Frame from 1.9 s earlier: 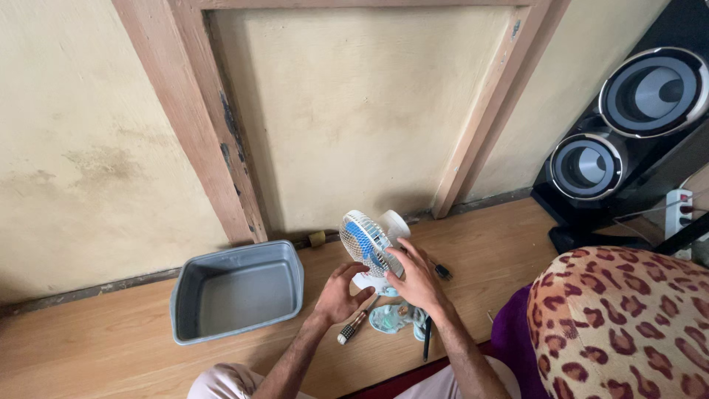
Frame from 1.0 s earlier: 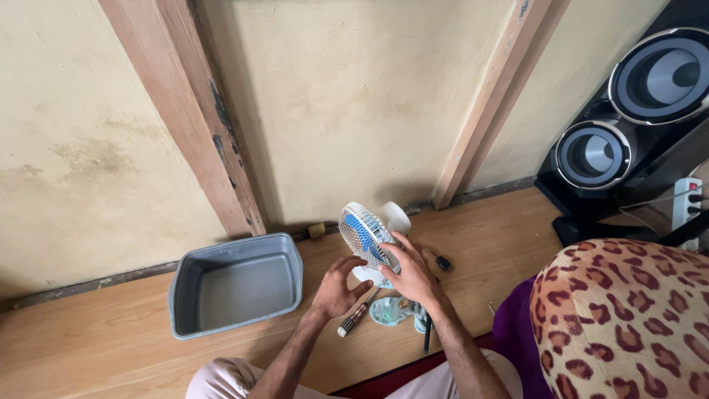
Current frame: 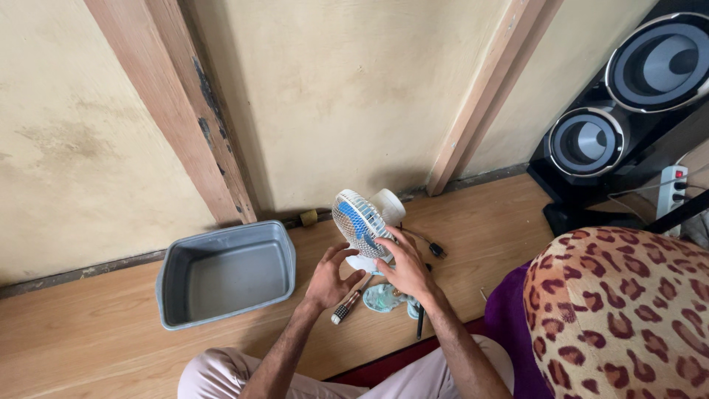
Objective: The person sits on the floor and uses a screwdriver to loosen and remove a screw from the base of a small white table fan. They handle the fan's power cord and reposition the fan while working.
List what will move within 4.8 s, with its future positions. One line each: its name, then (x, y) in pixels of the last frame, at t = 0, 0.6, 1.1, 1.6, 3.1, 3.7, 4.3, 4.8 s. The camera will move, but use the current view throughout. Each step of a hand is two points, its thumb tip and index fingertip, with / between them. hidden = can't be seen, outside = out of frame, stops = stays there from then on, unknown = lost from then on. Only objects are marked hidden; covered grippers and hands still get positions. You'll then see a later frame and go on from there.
screwdriver with red and black handle: (351, 301) (351, 301) (351, 301) (356, 293) (348, 289) (336, 292) (302, 303) (300, 307)
small bottle with orange tip: (395, 293) (395, 293) (395, 293) (395, 293) (395, 293) (381, 290) (324, 269) (311, 269)
left hand: (363, 275)/(357, 252) (362, 285)/(355, 263) (354, 300)/(347, 282) (361, 305)/(350, 295) (346, 300)/(342, 297) (341, 298)/(334, 301) (315, 300)/(311, 302) (317, 303)/(312, 301)
right hand: (376, 263)/(377, 241) (376, 261)/(377, 243) (382, 263)/(383, 250) (385, 261)/(387, 247) (409, 301)/(394, 281) (380, 303)/(376, 286) (331, 272)/(332, 256) (315, 271)/(318, 258)

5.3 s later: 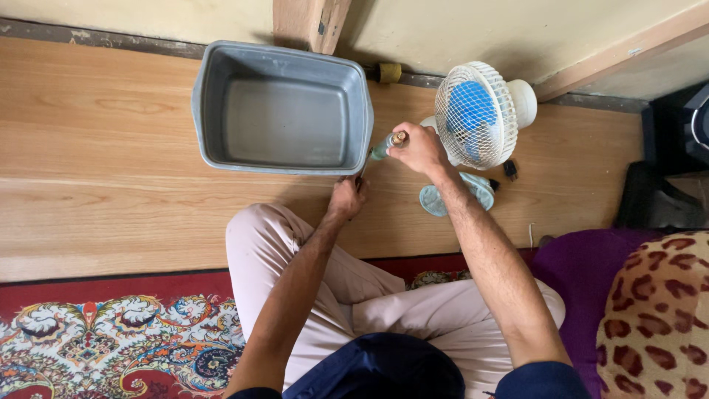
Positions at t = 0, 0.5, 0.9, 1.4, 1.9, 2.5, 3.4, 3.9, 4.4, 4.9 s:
small white table fan with blue blades: (480, 115) (480, 115) (480, 115) (480, 115) (477, 118) (464, 115) (452, 114) (453, 107) stops
screwdriver with red and black handle: (359, 183) (362, 173) (360, 171) (398, 196) stops
brown power cord with black plug: (508, 166) (508, 166) (508, 166) (508, 166) (508, 166) (508, 166) (508, 166) (508, 166) (506, 149) (545, 154)
left hand: (367, 182)/(361, 172) (364, 189)/(358, 178) (360, 185)/(356, 175) (432, 173)/(425, 160) (494, 130)/(496, 107) (492, 143)/(504, 77) (455, 142)/(501, 89) (436, 123)/(499, 95) (452, 107)/(496, 99) (456, 174)/(462, 155)
right hand: (389, 151)/(395, 133) (391, 153)/(397, 126) (417, 171)/(420, 149) (485, 138)/(490, 123) (502, 137)/(509, 125) (497, 140)/(520, 117) (477, 147)/(488, 126) (468, 154)/(477, 133) (478, 147)/(478, 134) (489, 142)/(486, 128)

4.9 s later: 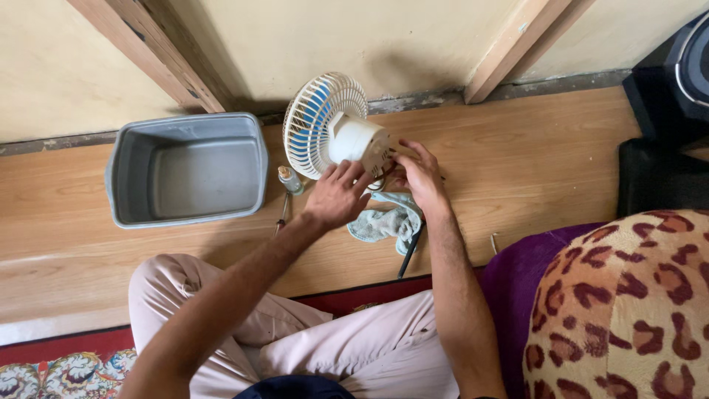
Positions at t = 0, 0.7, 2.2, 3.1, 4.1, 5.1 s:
small white table fan with blue blades: (336, 133) (341, 135) (367, 133) (366, 129) (363, 136) (361, 131)
brown power cord with black plug: (392, 168) (381, 180) (381, 180) (416, 154) (335, 118) (258, 32)
left hand: (365, 197)/(367, 176) (335, 151)/(292, 80) (347, 152)/(356, 102) (352, 149)/(351, 94) (348, 156)/(356, 98) (324, 151)/(354, 109)
right hand: (398, 156)/(399, 141) (389, 156)/(393, 143) (414, 161)/(416, 148) (422, 188)/(415, 179) (437, 133)/(425, 119) (385, 66)/(383, 58)

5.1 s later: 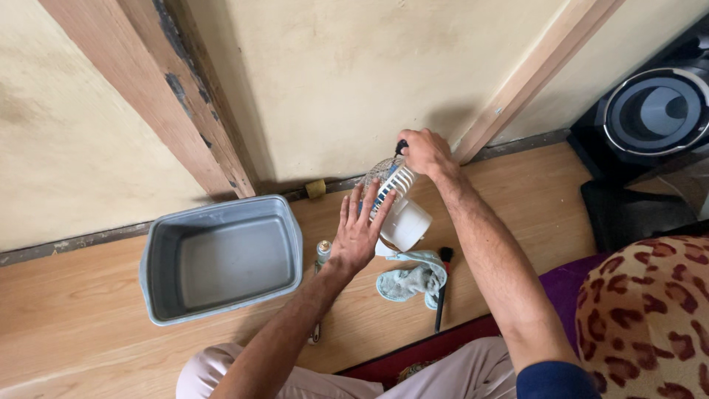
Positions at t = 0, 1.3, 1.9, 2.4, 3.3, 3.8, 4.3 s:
brown power cord with black plug: (394, 161) (355, 244) (401, 261) (440, 250) (475, 151) (471, 137) (455, 143)
left hand: (362, 228)/(392, 192) (353, 238)/(351, 228) (400, 283)/(400, 275) (411, 280)/(413, 276) (454, 197)/(453, 197) (441, 151)/(440, 148) (434, 142)/(436, 130)
right hand: (404, 155)/(400, 148) (364, 231)/(346, 220) (429, 231)/(413, 205) (502, 217)/(495, 203) (540, 176)/(538, 169) (498, 201)/(492, 195) (482, 209)/(473, 204)

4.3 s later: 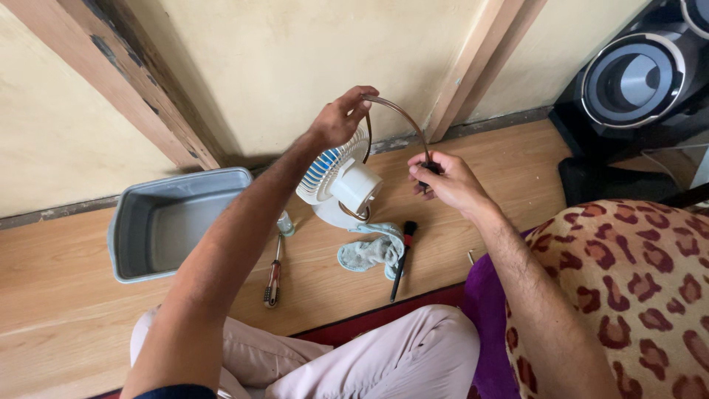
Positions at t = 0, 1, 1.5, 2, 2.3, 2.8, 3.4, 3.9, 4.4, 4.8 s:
brown power cord with black plug: (388, 103) (352, 94) (353, 90) (308, 72) (286, 79) (273, 109) (321, 151) (374, 151) (358, 129) (335, 121)
left hand: (369, 103)/(375, 92) (338, 93)/(344, 86) (337, 94)/(341, 92) (288, 90)/(285, 112) (259, 103)/(259, 127) (254, 136)/(249, 170) (290, 122)/(303, 162) (346, 149)/(351, 166) (325, 135)/(332, 147) (308, 136)/(309, 145)
right hand: (416, 170)/(410, 165) (372, 133)/(369, 128) (369, 118)/(368, 116) (350, 109)/(352, 107) (327, 119)/(326, 114) (323, 168)/(318, 159) (345, 224)/(345, 218) (412, 179)/(419, 177) (392, 138)/(395, 129) (372, 116)/(364, 104)

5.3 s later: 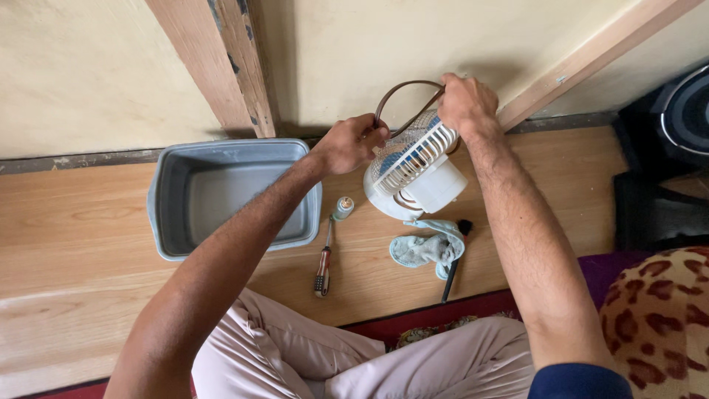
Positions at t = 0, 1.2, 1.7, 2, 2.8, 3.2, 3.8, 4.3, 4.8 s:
brown power cord with black plug: (408, 109) (349, 106) (351, 121) (381, 148) (489, 193) (521, 192) (500, 133) (442, 123) (422, 131)
left hand: (388, 129)/(385, 138) (340, 127)/(337, 130) (351, 145)/(329, 103) (382, 178)/(372, 147) (519, 231)/(512, 223) (519, 217)/(508, 208) (487, 132)/(521, 80) (434, 123)/(427, 76) (389, 119)/(380, 103)
right hand: (444, 105)/(445, 84) (360, 87)/(354, 84) (351, 98)/(339, 106) (387, 121)/(378, 145) (495, 170)/(495, 200) (523, 193)/(527, 210) (492, 142)/(494, 150) (448, 123)/(445, 118) (431, 118)/(426, 127)

